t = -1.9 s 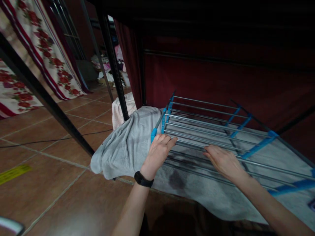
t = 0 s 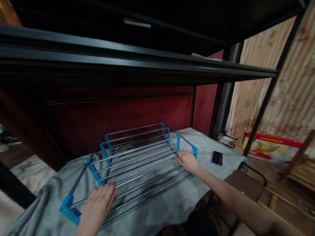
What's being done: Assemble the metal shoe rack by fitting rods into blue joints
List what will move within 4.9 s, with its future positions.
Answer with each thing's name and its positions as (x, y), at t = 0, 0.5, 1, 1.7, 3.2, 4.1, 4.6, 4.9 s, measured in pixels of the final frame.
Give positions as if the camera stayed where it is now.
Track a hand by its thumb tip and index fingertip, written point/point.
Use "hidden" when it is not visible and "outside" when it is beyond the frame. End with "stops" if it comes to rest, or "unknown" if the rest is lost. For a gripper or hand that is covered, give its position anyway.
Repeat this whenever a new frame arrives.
metal shoe rack with blue joints: (140, 163) (146, 164) (151, 163) (155, 159) (150, 160) stops
left hand: (116, 192)/(116, 185) (115, 188)/(114, 187) (107, 196)/(105, 191) (93, 202)/(99, 188) (107, 197)/(109, 185) (174, 163)/(175, 159) stops
right hand: (180, 159)/(178, 158) (179, 158)/(178, 158) (187, 156)/(185, 156) (189, 157)/(185, 154) (192, 157)/(187, 154) (199, 149)/(193, 148) stops

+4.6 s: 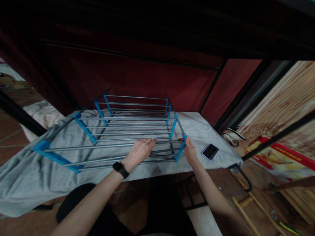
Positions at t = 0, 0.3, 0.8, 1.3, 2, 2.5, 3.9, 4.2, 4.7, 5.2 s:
metal shoe rack with blue joints: (133, 133) (132, 133) (131, 133) (130, 132) (134, 135) (130, 137) stops
left hand: (154, 146)/(157, 142) (154, 146)/(157, 143) (154, 146)/(157, 143) (149, 151)/(155, 143) (73, 171)/(68, 162) (64, 165)/(67, 159) (66, 162)/(67, 155) (67, 162)/(67, 157) (67, 162)/(67, 159) (66, 162)/(66, 160)
right hand: (187, 139)/(182, 136) (188, 139)/(182, 136) (187, 139)/(182, 136) (188, 142)/(186, 137) (109, 167)/(108, 162) (106, 160)/(104, 161) (69, 163)/(59, 161) (68, 163)/(59, 161) (65, 164)/(63, 163) (65, 163)/(60, 163)

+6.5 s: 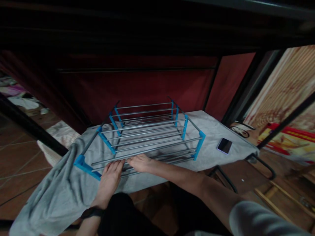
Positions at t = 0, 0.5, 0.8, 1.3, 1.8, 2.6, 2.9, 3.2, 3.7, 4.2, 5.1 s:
metal shoe rack with blue joints: (145, 136) (147, 139) (146, 138) (145, 136) (145, 137) (152, 139) (152, 138) (152, 138) (152, 138) (151, 138) (153, 136)
left hand: (119, 170)/(126, 162) (132, 165)/(136, 160) (133, 165)/(136, 159) (132, 165)/(136, 160) (133, 165)/(137, 159) (129, 167)/(135, 162) (124, 168)/(130, 163) (114, 171)/(120, 166) (95, 174)/(95, 169) (93, 174)/(95, 168) (94, 171)/(94, 166)
right hand: (133, 165)/(130, 163) (163, 167)/(155, 164) (202, 155)/(200, 149) (196, 149)/(196, 146) (196, 148)/(196, 148) (177, 149)/(171, 144) (176, 149)/(173, 144) (176, 149)/(173, 144) (175, 149)/(173, 144) (175, 149)/(172, 144) (174, 147)/(170, 143)

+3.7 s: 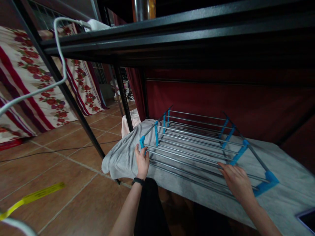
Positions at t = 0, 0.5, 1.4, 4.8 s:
right hand: (220, 171)/(218, 164) (221, 171)/(218, 163) (220, 168)/(215, 161) (253, 178)/(253, 166)

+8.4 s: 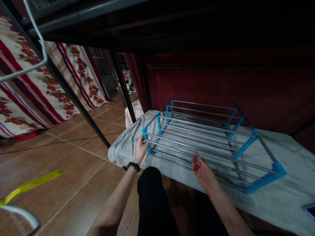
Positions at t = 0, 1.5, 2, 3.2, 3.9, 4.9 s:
left hand: (149, 142)/(147, 134) (147, 139)/(148, 138) (146, 139)/(148, 138) (147, 141)/(148, 137) (147, 144)/(149, 138) (151, 150)/(151, 148)
right hand: (198, 158)/(196, 155) (198, 157)/(197, 156) (169, 162)/(163, 156) (154, 143)/(149, 137) (154, 151)/(149, 146) (166, 155)/(167, 156)

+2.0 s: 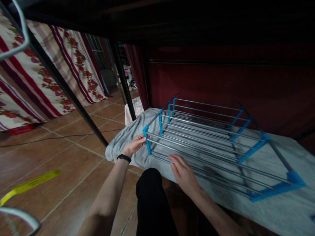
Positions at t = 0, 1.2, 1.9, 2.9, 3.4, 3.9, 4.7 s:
metal shoe rack with blue joints: (207, 138) (205, 139) (205, 138) (205, 139) (205, 138) (206, 139) (195, 134)
left hand: (147, 139)/(149, 138) (148, 141)/(149, 137) (148, 145)/(150, 137) (151, 151)/(152, 148) (151, 150)/(152, 148) (151, 151)/(152, 149) (154, 130)/(158, 135)
right hand: (172, 166)/(166, 159) (156, 144)/(150, 137) (155, 153)/(150, 146) (168, 157)/(168, 157) (168, 156)/(168, 157) (168, 156)/(168, 156) (276, 183)/(262, 186)

